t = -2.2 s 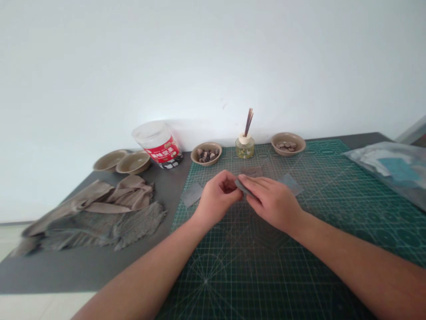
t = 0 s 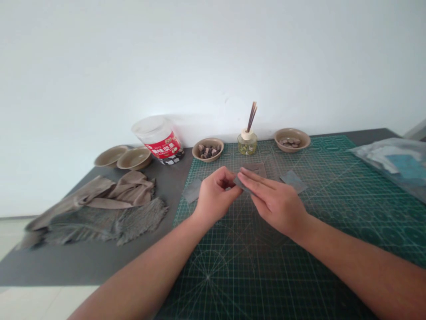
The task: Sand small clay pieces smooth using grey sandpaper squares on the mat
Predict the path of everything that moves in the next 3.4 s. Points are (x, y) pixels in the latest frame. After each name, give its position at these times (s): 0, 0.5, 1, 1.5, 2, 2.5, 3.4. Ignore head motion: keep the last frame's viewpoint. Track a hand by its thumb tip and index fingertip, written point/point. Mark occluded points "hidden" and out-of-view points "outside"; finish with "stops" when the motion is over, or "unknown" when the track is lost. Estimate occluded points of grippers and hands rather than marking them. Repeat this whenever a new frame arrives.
grey sandpaper square: (240, 182) (242, 181) (253, 176) (241, 184) (244, 183) (252, 176) (243, 182)
left hand: (241, 185)/(235, 186) (242, 186)/(235, 188) (243, 180)/(239, 173) (240, 187)/(236, 187) (242, 186)/(238, 188) (245, 182)/(236, 184) (243, 187)/(237, 189)
right hand: (255, 188)/(238, 174) (255, 189)/(238, 175) (261, 179)/(249, 165) (254, 193)/(236, 178) (255, 190)/(239, 176) (261, 181)/(247, 167) (255, 190)/(235, 176)

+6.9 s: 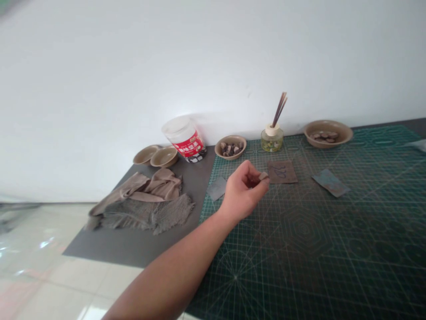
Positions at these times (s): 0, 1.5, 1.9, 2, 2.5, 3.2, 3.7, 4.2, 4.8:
grey sandpaper square: hidden hidden hidden hidden (321, 212) (283, 172) (271, 181) (274, 180) (281, 171)
left hand: (272, 180)/(258, 182) (274, 182)/(259, 184) (275, 183)/(259, 184) (275, 183)/(260, 184) (270, 178)/(255, 180) (266, 174)/(256, 176) (266, 185)/(263, 183) (270, 182)/(266, 183) (274, 179)/(266, 179)

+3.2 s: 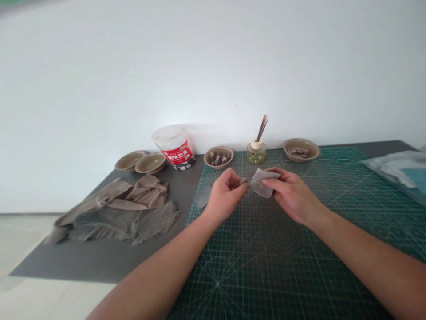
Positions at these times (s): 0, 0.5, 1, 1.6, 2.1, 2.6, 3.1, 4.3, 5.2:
small brown clay disc: (244, 180) hidden hidden (251, 183) (251, 183) (253, 183) hidden hidden (253, 183)
grey sandpaper square: (264, 182) (254, 191) (256, 189) (262, 181) (260, 186) (265, 185) (261, 191) (262, 189) (266, 183)
left hand: (249, 184)/(240, 185) (249, 194)/(247, 192) (253, 191)/(249, 192) (256, 189)/(249, 189) (255, 191)/(247, 194) (258, 189)/(248, 192) (254, 191)/(247, 194) (255, 193)/(246, 197) (256, 189)/(254, 181)
right hand: (262, 181)/(261, 174) (261, 194)/(246, 182) (266, 195)/(250, 179) (268, 189)/(256, 173) (267, 196)/(250, 179) (266, 185)/(258, 175) (263, 192)/(254, 181) (266, 192)/(253, 180) (271, 184)/(262, 174)

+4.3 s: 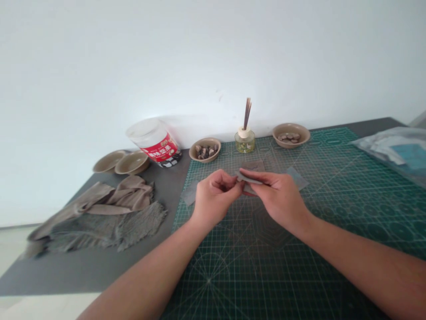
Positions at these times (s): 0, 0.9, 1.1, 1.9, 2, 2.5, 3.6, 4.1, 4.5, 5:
small brown clay disc: hidden (239, 175) (240, 174) (238, 174) (237, 174) (236, 174) (246, 181) (248, 189) stops
grey sandpaper square: (248, 180) (253, 174) (253, 176) (243, 183) (242, 187) (247, 192) (246, 202) stops
left hand: (242, 186)/(232, 191) (242, 181)/(240, 173) (244, 181)/(239, 171) (243, 187)/(237, 189) (244, 188)/(238, 190) (239, 181)/(233, 178) (246, 193)/(241, 182) (247, 198)/(243, 187) (248, 195)/(247, 186) (247, 192)/(248, 184)
right hand: (253, 184)/(238, 171) (258, 174)/(248, 164) (257, 178)/(246, 166) (256, 190)/(234, 175) (255, 190)/(234, 175) (246, 190)/(243, 175) (250, 191)/(247, 183) (259, 187)/(250, 184) (249, 190)/(247, 185) (250, 189)/(247, 184)

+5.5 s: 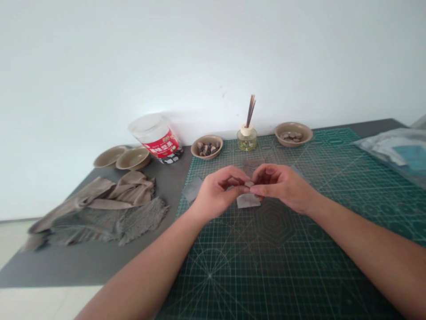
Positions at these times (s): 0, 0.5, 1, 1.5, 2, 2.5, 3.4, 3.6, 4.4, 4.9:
small brown clay disc: (250, 184) (249, 187) (251, 186) (251, 185) (253, 182) (255, 182) (250, 193) (250, 188) (252, 185) (247, 184)
left hand: (250, 189)/(249, 183) (249, 188)/(248, 186) (249, 191)/(251, 188) (249, 190)/(250, 185) (251, 188)/(250, 184) (249, 190)/(249, 181) (246, 202)/(244, 189) (248, 204)/(245, 188) stops
right hand: (251, 192)/(254, 184) (253, 195)/(254, 186) (252, 194)/(254, 189) (252, 191)/(255, 187) (252, 186)/(250, 183) (253, 189)/(250, 183) (253, 197)/(253, 200) (253, 195)/(254, 198) (253, 192)/(253, 195) (251, 196)/(252, 200)

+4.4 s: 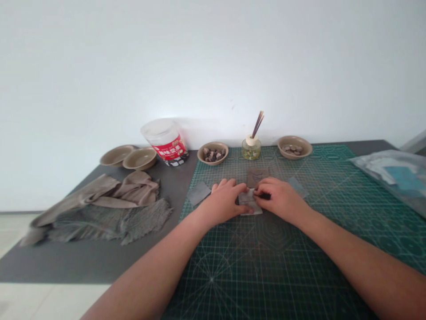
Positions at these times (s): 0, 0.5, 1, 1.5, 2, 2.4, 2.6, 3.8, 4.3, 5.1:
small brown clay disc: (255, 193) (250, 192) (250, 192) (248, 204) (250, 204) (258, 198) (257, 191) (250, 198) (255, 196) (250, 199)
right hand: (256, 200)/(256, 203) (254, 204)/(254, 207) (249, 200)/(251, 204) (252, 207)/(253, 209) (251, 212)/(251, 213) (255, 204)/(255, 205) (255, 201)/(257, 203) (251, 205)/(253, 207) (254, 202)/(256, 205) (252, 202)/(255, 207)

